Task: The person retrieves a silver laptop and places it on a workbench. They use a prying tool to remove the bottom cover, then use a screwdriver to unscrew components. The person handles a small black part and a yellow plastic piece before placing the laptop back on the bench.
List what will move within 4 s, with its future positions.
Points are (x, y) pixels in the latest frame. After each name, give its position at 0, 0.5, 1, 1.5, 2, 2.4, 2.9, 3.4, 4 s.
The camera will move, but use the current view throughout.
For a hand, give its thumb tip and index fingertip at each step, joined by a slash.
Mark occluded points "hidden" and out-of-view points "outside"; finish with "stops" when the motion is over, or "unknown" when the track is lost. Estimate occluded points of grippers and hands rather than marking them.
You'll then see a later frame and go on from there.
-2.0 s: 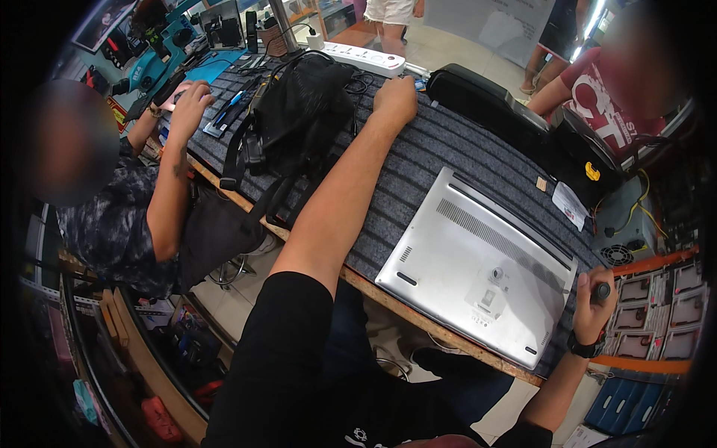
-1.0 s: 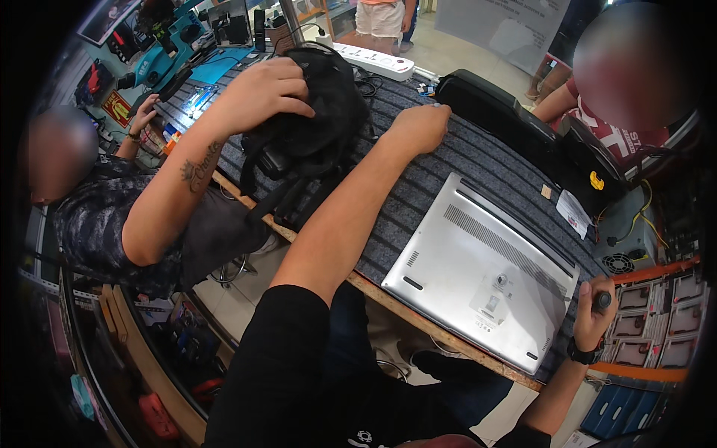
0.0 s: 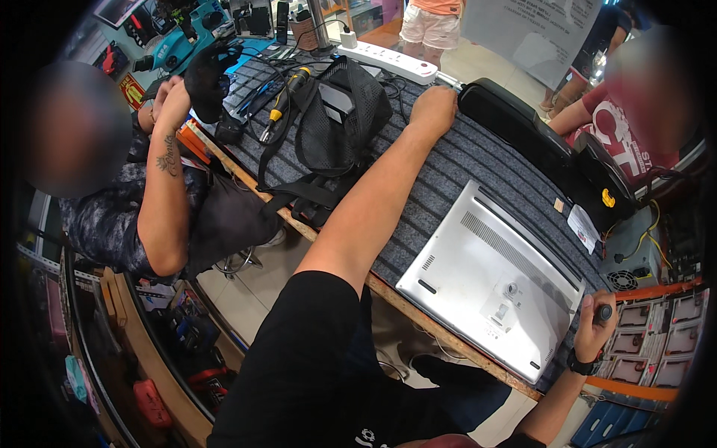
left hand: (455, 104)/(451, 104) (440, 95)/(435, 93) (444, 86)/(440, 85) (454, 94)/(453, 90) (456, 91)/(455, 89) (446, 87)/(443, 84) (445, 87)/(442, 85) (443, 84)/(438, 82) (447, 73)/(442, 69)

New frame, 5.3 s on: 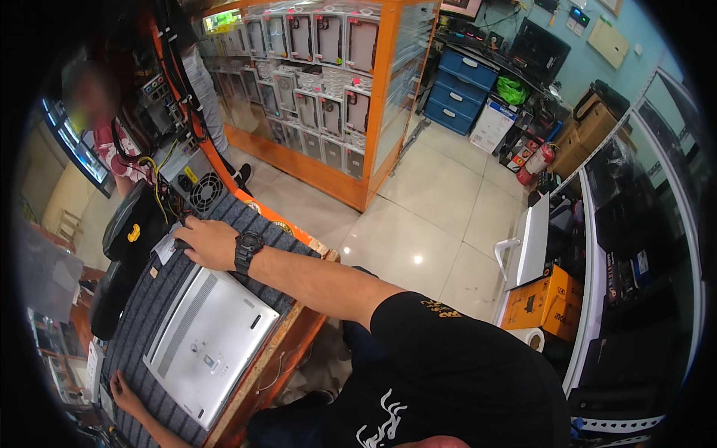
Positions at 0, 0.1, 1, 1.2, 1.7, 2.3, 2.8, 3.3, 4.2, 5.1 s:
black screwdriver: (183, 243) (184, 244) (194, 227) (188, 230) (187, 232) (194, 229) (203, 233) (216, 237) stops
left hand: (116, 372)/(116, 372) (116, 376)/(116, 376) (109, 371)/(111, 371) (109, 377)/(113, 377) (112, 376)/(115, 379) (117, 372)/(119, 375) (121, 378)/(122, 377) (131, 402)/(136, 406) (483, 104)/(481, 104) (440, 94)/(437, 95)
right hand: (190, 254)/(179, 237) (191, 254)/(181, 236) (201, 237)/(196, 219) (196, 242)/(191, 225) (194, 242)/(189, 225) (201, 238)/(198, 223) (194, 233)/(202, 224) (307, 230)/(306, 214) (525, 215)/(525, 213) (490, 43)/(491, 44)

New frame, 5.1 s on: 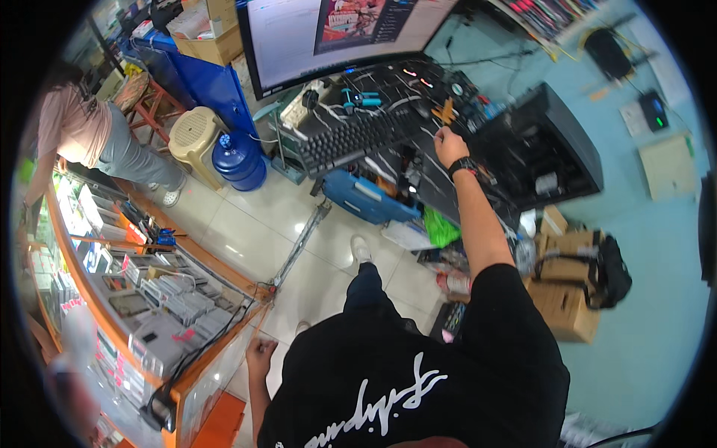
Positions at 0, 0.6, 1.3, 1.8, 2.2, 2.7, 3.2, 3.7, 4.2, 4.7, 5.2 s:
small black magnetic screw pad: hidden hidden (338, 185) outside outside outside outside outside stops
left hand: (274, 343)/(269, 346) (326, 373)/(325, 376) (359, 393)/(359, 396) outside outside outside outside outside outside outside outside
right hand: (437, 137)/(440, 137) (418, 97)/(420, 99) (346, 191)/(349, 190) outside outside outside outside outside outside outside/(174, 445) (171, 444)/(167, 437)

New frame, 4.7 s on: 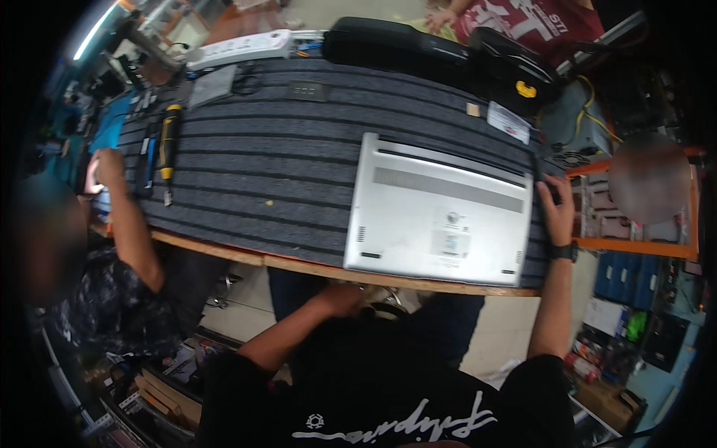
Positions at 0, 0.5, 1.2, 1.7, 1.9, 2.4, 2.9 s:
left hand: (354, 313)/(356, 305) (305, 100)/(298, 96) (325, 85)/(321, 79) (321, 80)/(317, 75) (327, 83)/(322, 76) (314, 94)/(315, 69) (307, 87)/(312, 65)
right hand: (540, 185)/(545, 176) (536, 164)/(541, 157) (545, 178)/(548, 170) (546, 178)/(549, 169) (546, 178)/(549, 169) (544, 180)/(550, 169) (585, 191)/(589, 180)

